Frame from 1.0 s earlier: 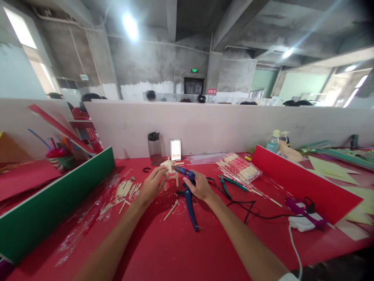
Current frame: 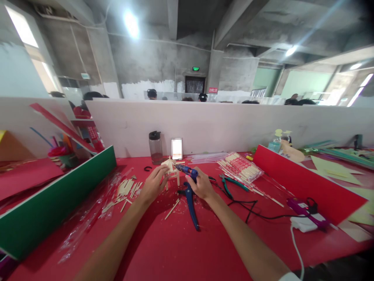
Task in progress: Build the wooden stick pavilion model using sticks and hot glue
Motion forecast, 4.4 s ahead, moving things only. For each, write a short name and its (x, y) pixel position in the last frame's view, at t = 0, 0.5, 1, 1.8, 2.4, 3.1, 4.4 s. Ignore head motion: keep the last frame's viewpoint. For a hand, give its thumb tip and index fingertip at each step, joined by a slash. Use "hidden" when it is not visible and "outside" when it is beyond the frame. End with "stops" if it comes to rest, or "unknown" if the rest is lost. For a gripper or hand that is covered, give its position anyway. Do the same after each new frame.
blue hot glue gun: (189, 172) (187, 172) (191, 171) (196, 165) (196, 164) (181, 185) (179, 187)
left hand: (168, 176)/(171, 169) (168, 177)/(171, 169) (168, 177)/(170, 169) (170, 201)/(176, 195) (169, 187)/(171, 190) (175, 189)/(178, 183) (175, 190)/(177, 188)
right hand: (188, 176)/(190, 178) (186, 177)/(188, 178) (189, 176)/(190, 177) (196, 168)/(196, 179) (197, 168)/(197, 180) (181, 192)/(182, 188) (203, 158)/(198, 155)

